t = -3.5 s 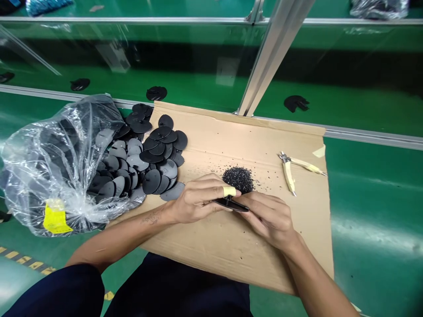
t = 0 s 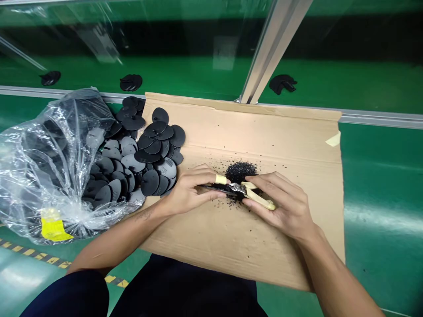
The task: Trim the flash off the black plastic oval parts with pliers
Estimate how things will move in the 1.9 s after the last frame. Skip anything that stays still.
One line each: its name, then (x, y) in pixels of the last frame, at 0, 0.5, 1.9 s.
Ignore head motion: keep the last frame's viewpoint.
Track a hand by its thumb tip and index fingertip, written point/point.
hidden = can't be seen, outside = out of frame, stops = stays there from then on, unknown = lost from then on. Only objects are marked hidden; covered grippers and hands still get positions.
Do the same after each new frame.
cutting pliers with yellow handles: (252, 193) (254, 194) (263, 193)
right hand: (243, 197)/(245, 179) (246, 194)/(247, 182) (246, 191)/(253, 173)

